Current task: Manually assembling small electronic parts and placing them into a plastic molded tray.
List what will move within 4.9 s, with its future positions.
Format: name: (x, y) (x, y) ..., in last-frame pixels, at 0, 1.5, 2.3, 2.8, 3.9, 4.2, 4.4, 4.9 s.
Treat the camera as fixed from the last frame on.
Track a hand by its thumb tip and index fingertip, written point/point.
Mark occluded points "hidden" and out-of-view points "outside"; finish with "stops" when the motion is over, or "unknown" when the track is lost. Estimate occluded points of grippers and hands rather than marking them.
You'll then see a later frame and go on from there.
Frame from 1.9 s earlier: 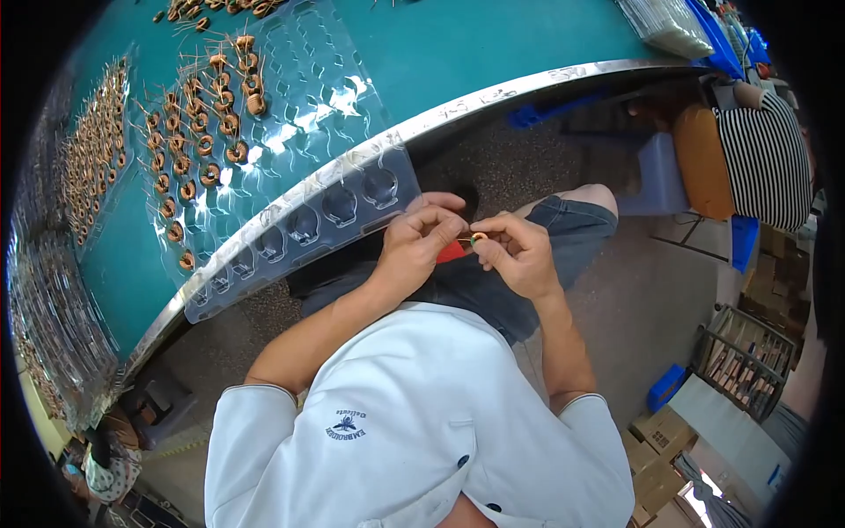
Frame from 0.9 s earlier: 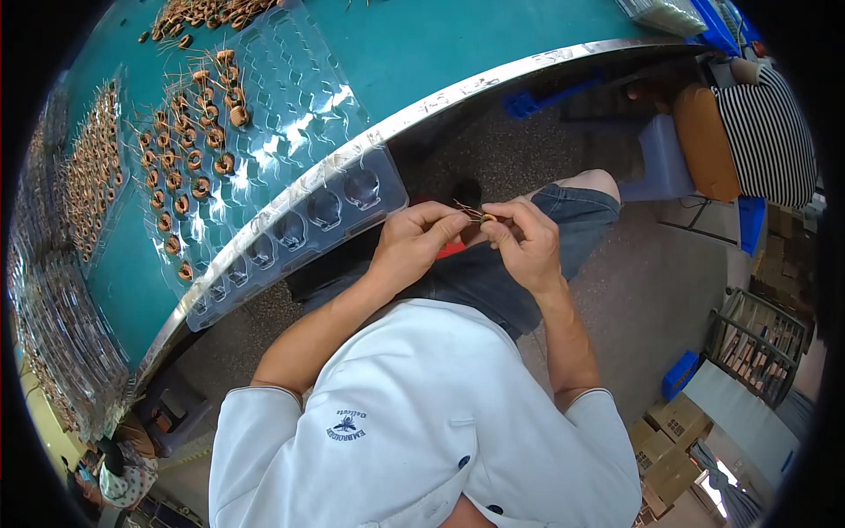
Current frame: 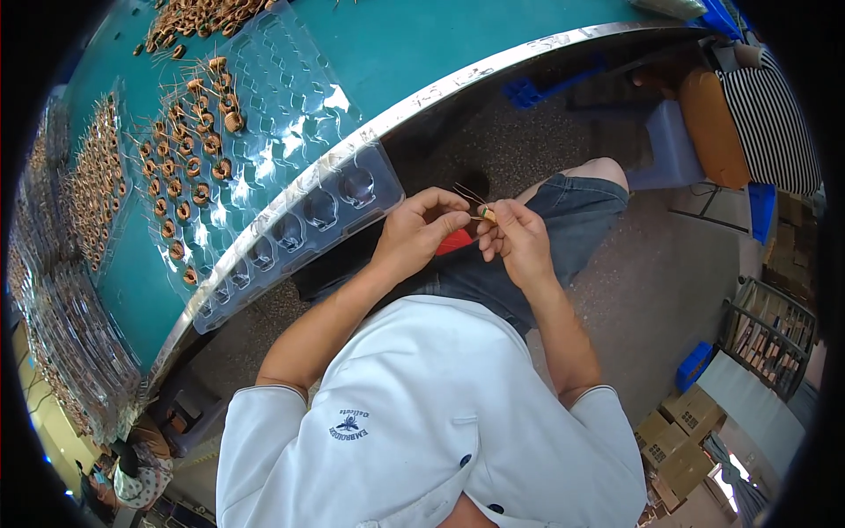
copper wire ring coil: (487, 214) (470, 223) (470, 238) hidden (245, 145) stops
left hand: (465, 215)/(462, 208) (474, 220)/(476, 214) (471, 249)/(470, 242) (463, 235)/(464, 231) (380, 219)/(389, 204) (379, 221)/(391, 207) (383, 220)/(398, 210) (431, 223)/(442, 219)
right hand: (499, 205)/(481, 208) (469, 237)/(470, 214) (473, 219)/(473, 217) (468, 221)/(466, 224) outside outside outside outside

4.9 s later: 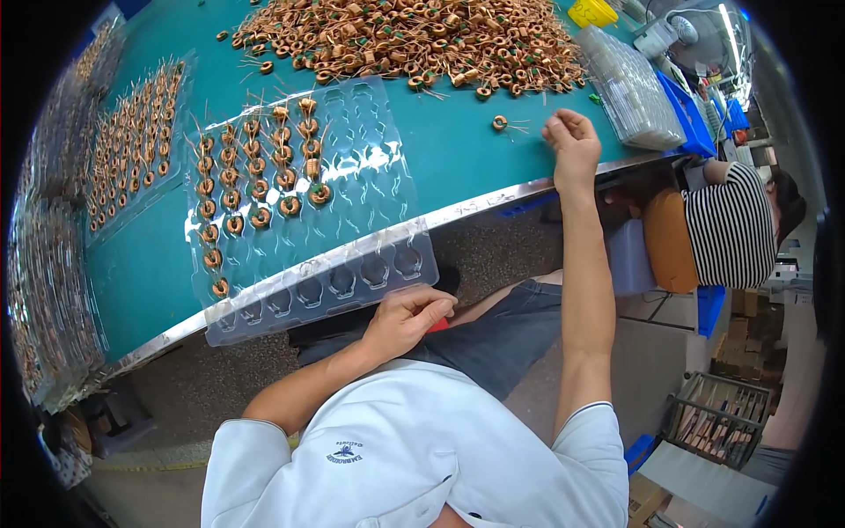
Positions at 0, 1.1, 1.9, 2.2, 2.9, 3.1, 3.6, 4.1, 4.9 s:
copper wire ring coil: hidden (490, 325) (491, 312) (486, 310) (483, 311) (477, 313) (473, 306) (470, 300) (460, 321)
left hand: (446, 303)/(452, 302) (464, 317)/(479, 315) (474, 313)/(476, 303) (473, 312)/(471, 300) (472, 300)/(467, 290) (473, 309)/(469, 309) (469, 306)/(463, 309) (470, 304)/(467, 291) (460, 329)/(454, 325)
right hand: (552, 114)/(555, 109) (487, 325)/(489, 312) (490, 315)/(488, 304) (483, 313)/(484, 301) (477, 316)/(486, 303) (469, 320)/(478, 306) (473, 312)/(474, 303) (470, 306)/(476, 293) (470, 307)/(467, 305)

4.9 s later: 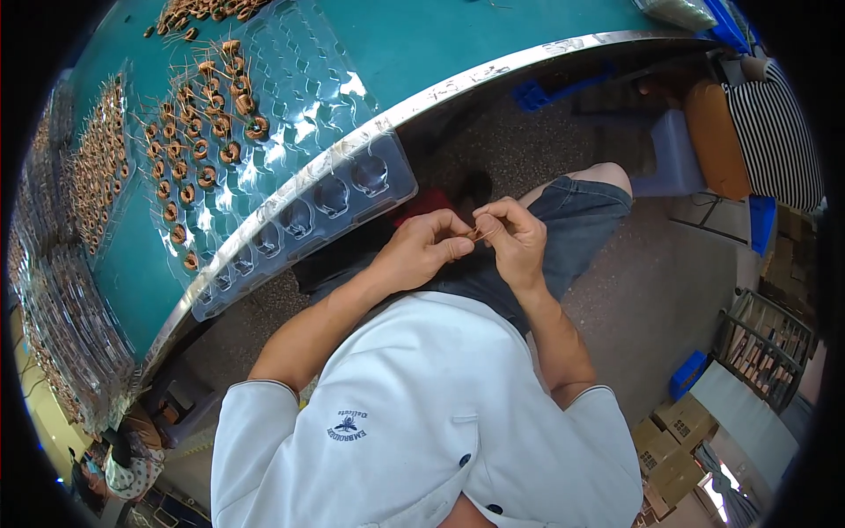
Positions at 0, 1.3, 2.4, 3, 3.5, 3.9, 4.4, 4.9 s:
copper wire ring coil: (473, 235) (181, 226) (195, 220) stops
copper wire ring coil: hidden (236, 33) (481, 30) (478, 214) (489, 206) (487, 204) (483, 208) (489, 219)
left hand: (471, 245)/(466, 240) (404, 227)/(420, 210) (421, 220)/(429, 202) (465, 221)/(471, 209) (469, 216)/(478, 202) (470, 214)/(475, 202) (461, 211)/(458, 208) (468, 209)/(469, 214)
right hand: (479, 217)/(476, 214) (164, 217)/(174, 208) (494, 30)/(479, 17) (479, 218)/(481, 205) (498, 201)/(491, 193) (496, 198)/(489, 188) (490, 208)/(487, 196) (487, 221)/(481, 205)

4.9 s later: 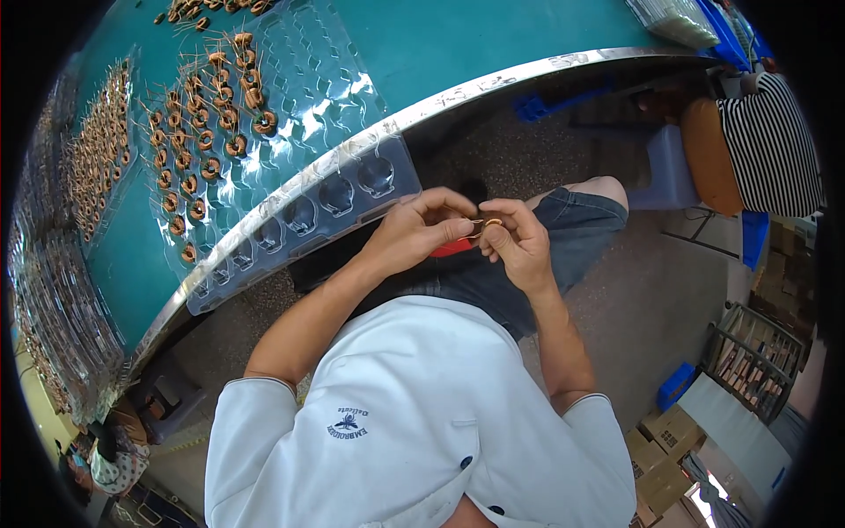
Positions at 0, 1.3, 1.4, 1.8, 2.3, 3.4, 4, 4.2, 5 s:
copper wire ring coil: (491, 224) (496, 225) (500, 223) (474, 241) (469, 244) (412, 204) (218, 192) stops
left hand: (470, 215)/(470, 219) (469, 213)/(465, 205) (469, 207)/(461, 188) (471, 231)/(476, 226) (477, 253)/(474, 246) (439, 242)/(447, 208) (367, 230)/(384, 211) (389, 219)/(406, 206) (445, 224)/(450, 211)
right hand: (487, 227)/(483, 212) (473, 240)/(491, 221) (475, 235)/(494, 218) (476, 249)/(484, 231) (484, 231)/(481, 229) (445, 196)/(443, 196) (224, 138)/(229, 128) outside (561, 109)/(540, 111)

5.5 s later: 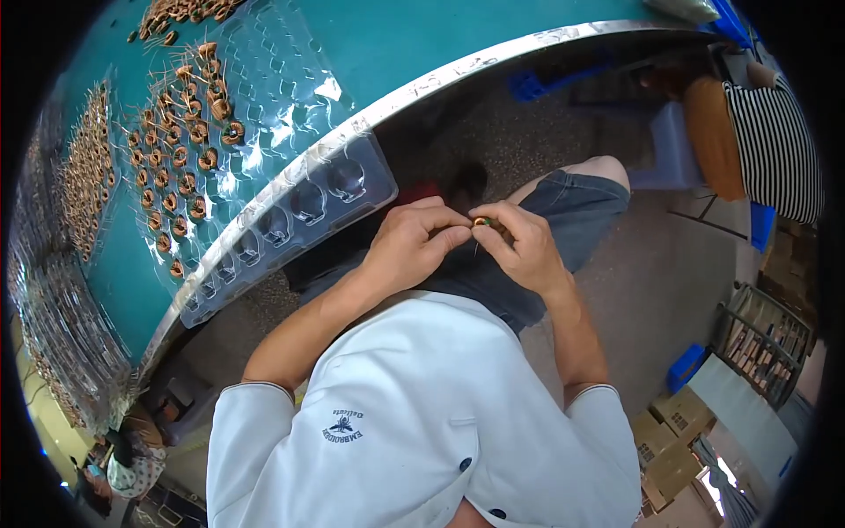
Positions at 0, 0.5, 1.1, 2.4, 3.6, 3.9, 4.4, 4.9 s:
copper wire ring coil: (482, 224) (492, 219) (482, 225) (477, 230) (478, 231) (478, 231) (430, 231) (217, 185)
left hand: (464, 233)/(464, 227) (461, 230)/(465, 222) (459, 231)/(462, 216) (474, 229)/(479, 220) (476, 252)/(473, 246) (470, 250)/(472, 244) (423, 248)/(434, 221) (399, 253)/(409, 222)
right hand: (483, 226)/(477, 211) (495, 218)/(484, 205) (480, 225)/(476, 216) (465, 237)/(485, 217) (476, 221)/(479, 226) (478, 216)/(476, 218) (423, 231)/(422, 227) (205, 168)/(195, 152)

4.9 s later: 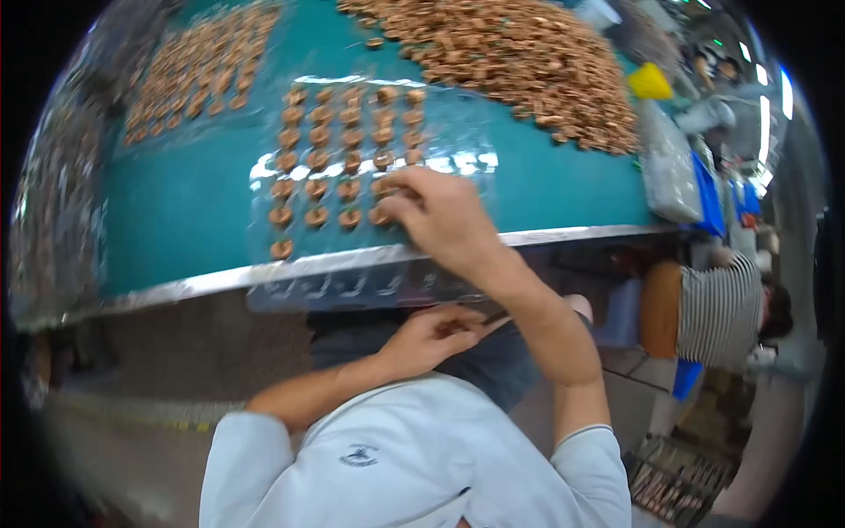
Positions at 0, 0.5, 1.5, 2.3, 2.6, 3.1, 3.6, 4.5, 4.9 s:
copper wire ring coil: hidden (567, 136) (515, 344) (520, 339) (522, 342) (513, 342) (506, 327) (503, 338) (505, 341)
left hand: (475, 338)/(483, 320) (477, 333)/(482, 323) (511, 331)/(506, 329) (515, 330)/(508, 338) (506, 333)/(500, 345) (508, 336)/(502, 337) (498, 329)/(506, 319) (493, 330)/(501, 308) (503, 332)/(504, 329)
right hand: (393, 199)/(391, 179) (549, 137)/(567, 135) (513, 345)/(512, 333) (519, 342)/(524, 327) (514, 343)/(524, 333) (510, 346)/(516, 339) (518, 321)/(504, 323) (494, 340)/(502, 331) (495, 343)/(502, 335)

